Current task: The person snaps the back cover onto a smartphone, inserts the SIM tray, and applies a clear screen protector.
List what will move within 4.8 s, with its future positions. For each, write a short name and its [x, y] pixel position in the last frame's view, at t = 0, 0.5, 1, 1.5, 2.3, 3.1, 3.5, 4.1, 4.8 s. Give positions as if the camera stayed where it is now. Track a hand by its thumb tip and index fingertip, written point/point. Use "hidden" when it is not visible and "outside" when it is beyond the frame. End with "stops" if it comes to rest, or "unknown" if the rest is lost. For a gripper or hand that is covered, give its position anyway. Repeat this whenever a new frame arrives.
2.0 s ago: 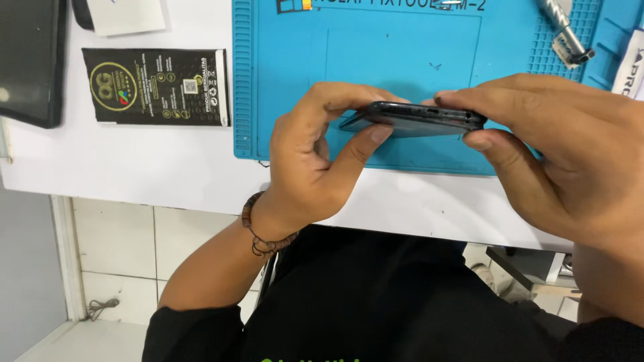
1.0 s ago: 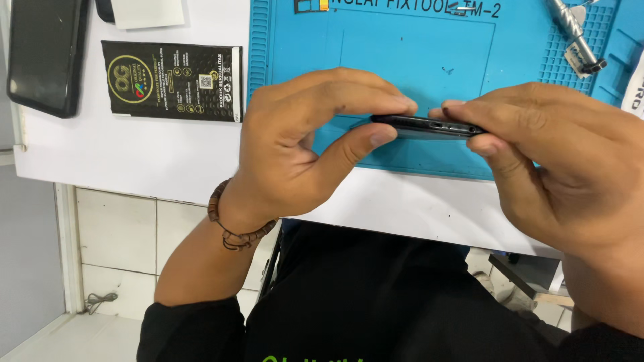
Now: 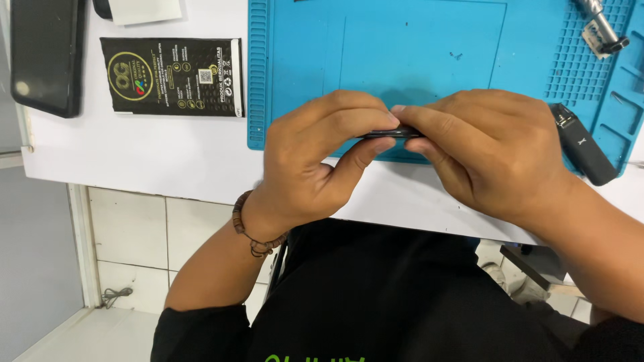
black Vivo smartphone: [394, 133] [380, 132] [385, 128] [387, 134] [419, 133] [479, 123] [481, 146] [428, 141] [415, 137]
left hand: [387, 136]/[394, 128] [365, 139]/[368, 124] [355, 130]/[357, 122] [373, 134]/[378, 133] [424, 138]/[417, 123] [472, 129]/[480, 117] [477, 154]/[486, 132] [409, 147]/[414, 128] [394, 149]/[400, 124]
right hand: [409, 137]/[401, 114] [397, 137]/[390, 111] [381, 158]/[388, 92] [386, 142]/[386, 121] [440, 142]/[447, 127] [485, 155]/[506, 95] [482, 153]/[484, 133] [442, 134]/[441, 121] [418, 146]/[424, 127]

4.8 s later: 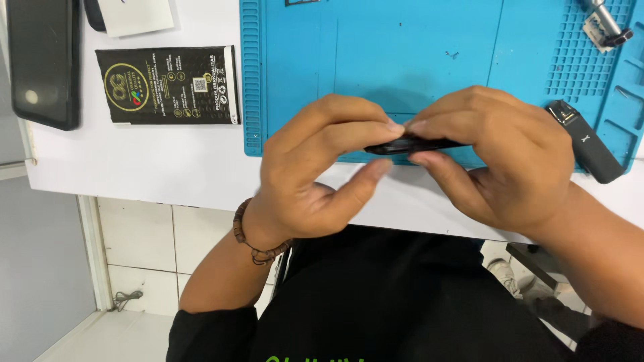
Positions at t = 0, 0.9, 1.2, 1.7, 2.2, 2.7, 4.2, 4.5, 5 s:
black Vivo smartphone: [408, 145] [409, 150] [403, 148] [411, 146] [409, 145] [426, 140] [426, 136] [417, 136] [420, 135]
left hand: [386, 158]/[391, 133] [401, 151]/[403, 149] [395, 150]/[395, 139] [398, 150]/[400, 149] [403, 143]/[406, 147] [420, 133]/[417, 138] [449, 127]/[453, 135] [460, 124]/[457, 140] [383, 139]/[378, 130]
right hand: [412, 153]/[418, 133] [415, 144]/[420, 151] [411, 151]/[419, 135] [406, 165]/[416, 125] [406, 146]/[417, 144] [423, 138]/[433, 135] [460, 138]/[472, 133] [462, 134]/[474, 137] [470, 138]/[483, 131]

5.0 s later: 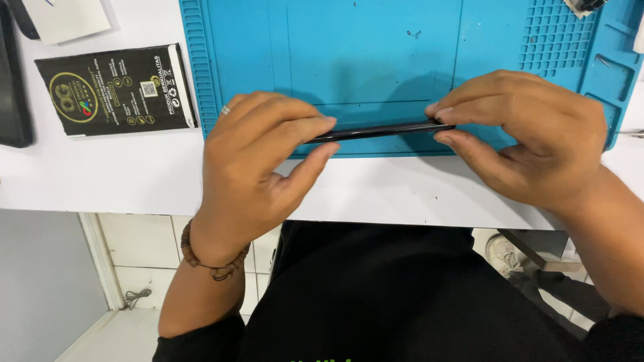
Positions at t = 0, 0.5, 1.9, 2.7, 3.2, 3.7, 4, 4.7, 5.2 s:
black Vivo smartphone: [377, 132] [361, 125] [372, 131] [477, 27] [489, 10] outside [482, 1] [484, 0] outside
SIM tray with yellow card: hidden hidden outside outside outside outside [406, 0] [414, 4] [420, 5]
screen film with gold OG print: hidden hidden hidden [478, 26] [491, 11] outside [484, 3] [484, 3] outside
left hand: [336, 139]/[330, 130] [314, 131]/[316, 119] [343, 144]/[345, 110] outside outside [409, 10]/[389, 14] [404, 16]/[388, 17] [395, 22]/outside [402, 38]/outside
right hand: [433, 130]/[446, 122] [379, 167]/[393, 98] [381, 138]/[413, 104] [445, 93]/outside [460, 86]/outside [449, 82]/outside [445, 76]/outside [442, 77]/outside [448, 81]/outside

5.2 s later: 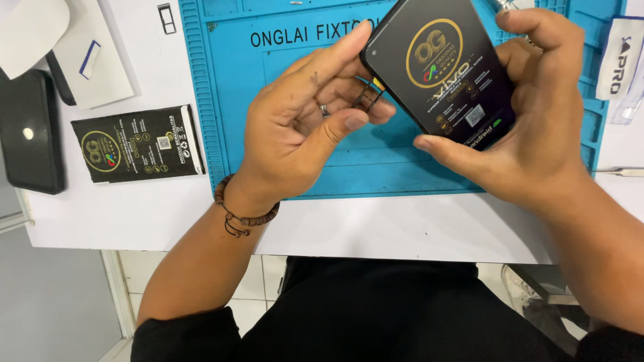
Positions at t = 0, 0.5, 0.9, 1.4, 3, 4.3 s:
black Vivo smartphone: [441, 74] [410, 100] [405, 104] [341, 145] [352, 148] [352, 148]
screen film with gold OG print: [443, 74] [412, 101] [406, 104] [340, 146] [326, 155] hidden
left hand: [364, 111]/[358, 34] [366, 122]/[339, 80] [349, 119]/[345, 78] [202, 209]/[201, 187] [239, 204]/[239, 194] [273, 191]/[261, 176]
right hand: [417, 135]/[509, 26] [401, 185]/[446, 61] [401, 169]/[445, 49] [356, 168]/[354, 110] [313, 122]/[305, 140] outside

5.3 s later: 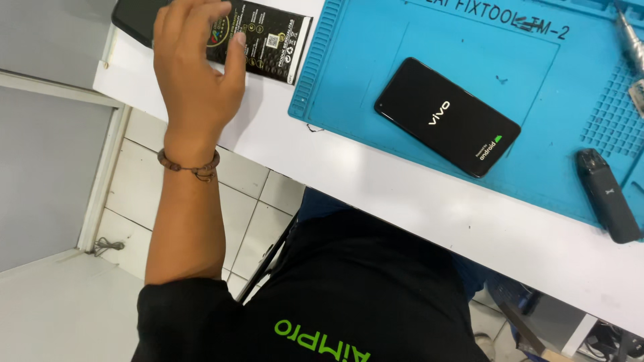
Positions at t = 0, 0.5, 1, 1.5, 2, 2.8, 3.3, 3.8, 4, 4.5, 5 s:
clear screen protector: hidden hidden hidden [396, 50] [346, 99] [453, 249] [518, 135] [474, 118] [446, 104] [431, 105] [431, 106]
white paper sleeve: hidden hidden hidden [396, 60] [354, 116] [207, 21] outside stops
clear backing film with pull tab: hidden hidden hidden [396, 50] [346, 99] [453, 249] [518, 135] [474, 118] [446, 104] [431, 105] [431, 106]

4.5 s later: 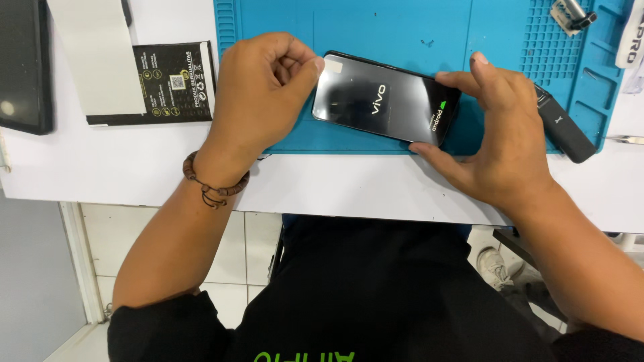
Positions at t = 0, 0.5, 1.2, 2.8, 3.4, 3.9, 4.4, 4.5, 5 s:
clear screen protector: [380, 101] [381, 101] [385, 98] [392, 95] [381, 92] stops
left hand: [319, 62]/[317, 77] [321, 63]/[320, 78] [326, 59]/[321, 75] [241, 71]/[220, 9] [332, 130]/[326, 26] [331, 122]/[330, 29] [331, 123]/[327, 29] [331, 122]/[327, 30] [321, 117]/[325, 29]
right hand: [413, 143]/[478, 63] [415, 140]/[473, 65] [417, 139]/[480, 66] [433, 137]/[484, 63] [435, 143]/[485, 54] [436, 150]/[489, 55] stops

